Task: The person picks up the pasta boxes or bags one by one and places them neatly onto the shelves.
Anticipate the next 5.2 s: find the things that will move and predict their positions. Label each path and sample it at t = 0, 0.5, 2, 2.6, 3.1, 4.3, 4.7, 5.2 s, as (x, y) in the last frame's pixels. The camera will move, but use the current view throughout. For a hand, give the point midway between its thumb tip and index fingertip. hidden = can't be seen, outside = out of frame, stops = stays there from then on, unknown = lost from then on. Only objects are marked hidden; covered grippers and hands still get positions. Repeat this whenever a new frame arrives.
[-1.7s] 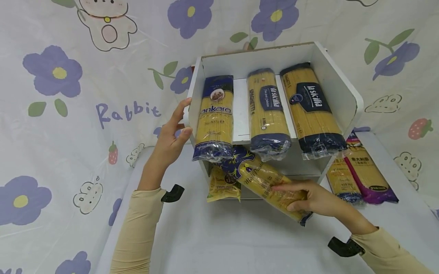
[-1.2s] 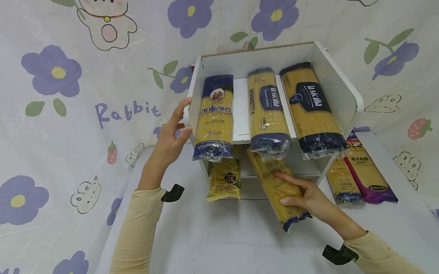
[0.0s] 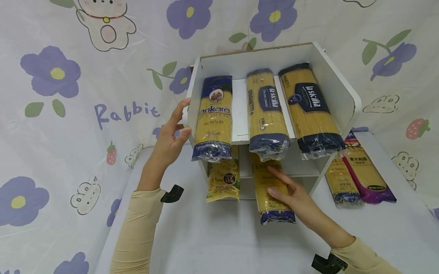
yellow spaghetti bag with blue ends: (271, 183) (270, 185) (268, 180) (268, 175) stops
right hand: (268, 175) (269, 193) (269, 203) (271, 199) (316, 191) (324, 174) (323, 174) (320, 171)

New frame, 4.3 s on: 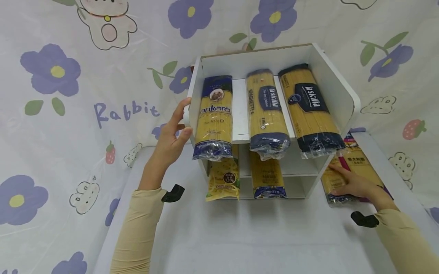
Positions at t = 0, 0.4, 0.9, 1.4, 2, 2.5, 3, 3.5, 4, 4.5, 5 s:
yellow spaghetti bag with blue ends: (335, 177) (334, 177) (333, 178) (334, 176) (376, 125) (392, 105) (310, 152) (269, 196) (284, 187) (301, 182) (308, 180)
right hand: (323, 174) (321, 173) (319, 171) (322, 167) (356, 144) (367, 147) (328, 190) (293, 203) (296, 197) (299, 186) (302, 175)

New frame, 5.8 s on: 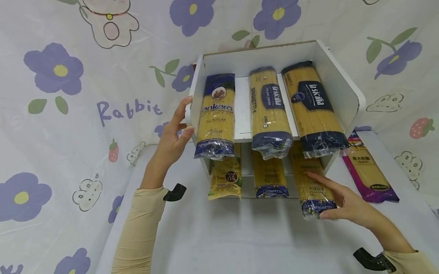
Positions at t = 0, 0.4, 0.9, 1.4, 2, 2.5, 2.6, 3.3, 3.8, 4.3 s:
yellow spaghetti bag with blue ends: (311, 180) (310, 176) (311, 176) (311, 174) stops
right hand: (307, 187) (306, 183) (317, 185) (315, 206) (312, 199) (376, 170) (398, 150) (361, 167) (354, 170) (351, 166)

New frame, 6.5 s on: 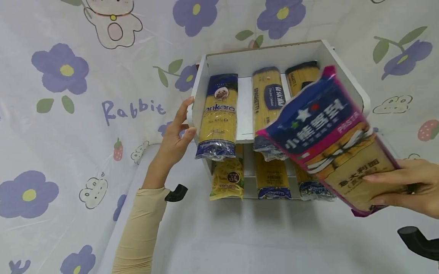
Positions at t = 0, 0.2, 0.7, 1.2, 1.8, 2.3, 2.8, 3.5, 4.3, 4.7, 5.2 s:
magenta and blue pasta bag: hidden (301, 171) (271, 209) (271, 223) (277, 227) (280, 214) (296, 209) (298, 207) stops

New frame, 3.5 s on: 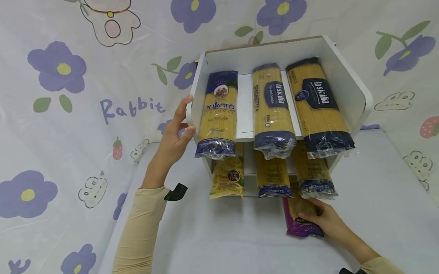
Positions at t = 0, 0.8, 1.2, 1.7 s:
right hand: (297, 199) (298, 208) stops

